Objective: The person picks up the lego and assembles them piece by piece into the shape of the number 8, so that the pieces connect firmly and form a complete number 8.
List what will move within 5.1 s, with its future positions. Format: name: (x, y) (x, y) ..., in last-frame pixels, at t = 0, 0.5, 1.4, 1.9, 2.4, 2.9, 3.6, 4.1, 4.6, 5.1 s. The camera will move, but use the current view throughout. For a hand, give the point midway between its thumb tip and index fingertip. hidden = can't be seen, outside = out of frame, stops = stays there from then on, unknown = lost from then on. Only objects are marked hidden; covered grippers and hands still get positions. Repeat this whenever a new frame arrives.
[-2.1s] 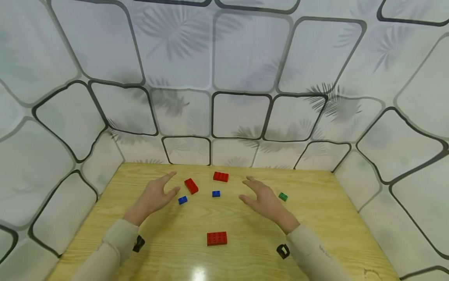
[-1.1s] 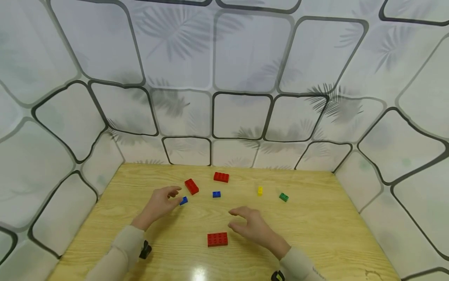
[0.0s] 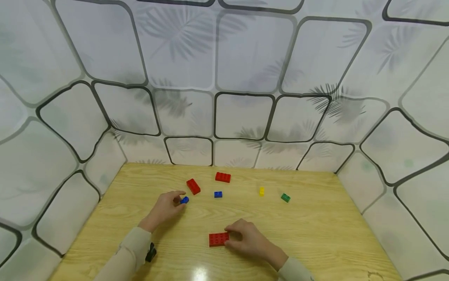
small blue lego brick: (184, 201) (184, 201) (184, 201) (184, 202) (185, 203) (190, 206) (195, 210) (196, 215) (200, 220) (204, 224)
left hand: (185, 199) (186, 200) (187, 202) (186, 203) (187, 205) (192, 208) (197, 211) (199, 216) (202, 221) (207, 227)

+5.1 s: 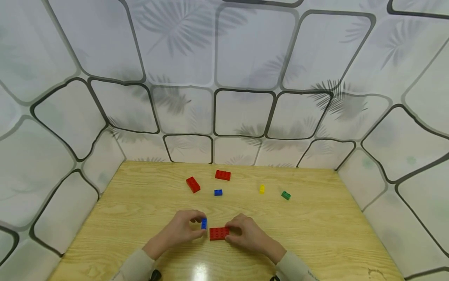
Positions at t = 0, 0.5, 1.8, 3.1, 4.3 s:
small blue lego brick: (204, 223) (206, 227) (210, 229) stops
left hand: (207, 225) (210, 229) (213, 232) stops

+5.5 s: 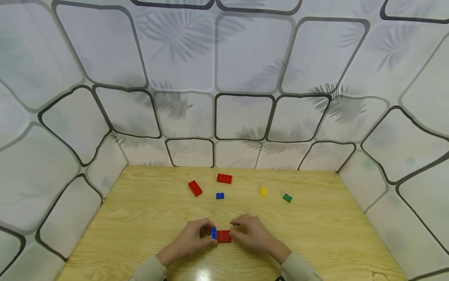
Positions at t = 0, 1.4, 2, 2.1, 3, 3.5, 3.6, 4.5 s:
right hand: (230, 227) (271, 199) (282, 195) (283, 195) (286, 196) (287, 198) (287, 199) (285, 202)

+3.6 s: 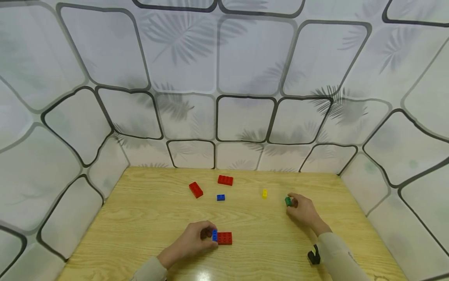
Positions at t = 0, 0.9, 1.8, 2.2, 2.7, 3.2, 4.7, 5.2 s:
small green lego brick: (288, 201) (287, 204) (283, 207) (278, 208) (272, 209) (265, 212) (240, 227) (235, 232)
right hand: (288, 201) (286, 204) (282, 208) (277, 209) (270, 211) (263, 213) (238, 229) (233, 234)

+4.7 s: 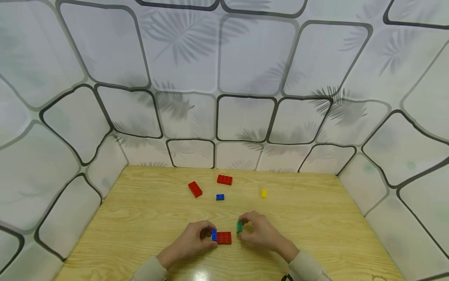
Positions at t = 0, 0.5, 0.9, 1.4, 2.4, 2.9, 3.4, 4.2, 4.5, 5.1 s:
small green lego brick: (240, 226) (235, 232) (233, 234) (231, 234) stops
right hand: (238, 229) (233, 234) (231, 236) (230, 237) stops

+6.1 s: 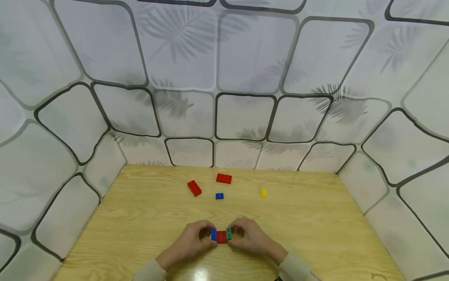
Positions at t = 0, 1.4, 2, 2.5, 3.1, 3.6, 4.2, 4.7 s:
left hand: (217, 237) (208, 225) (197, 205) (194, 199) (191, 194) (188, 188) (188, 186) (190, 184)

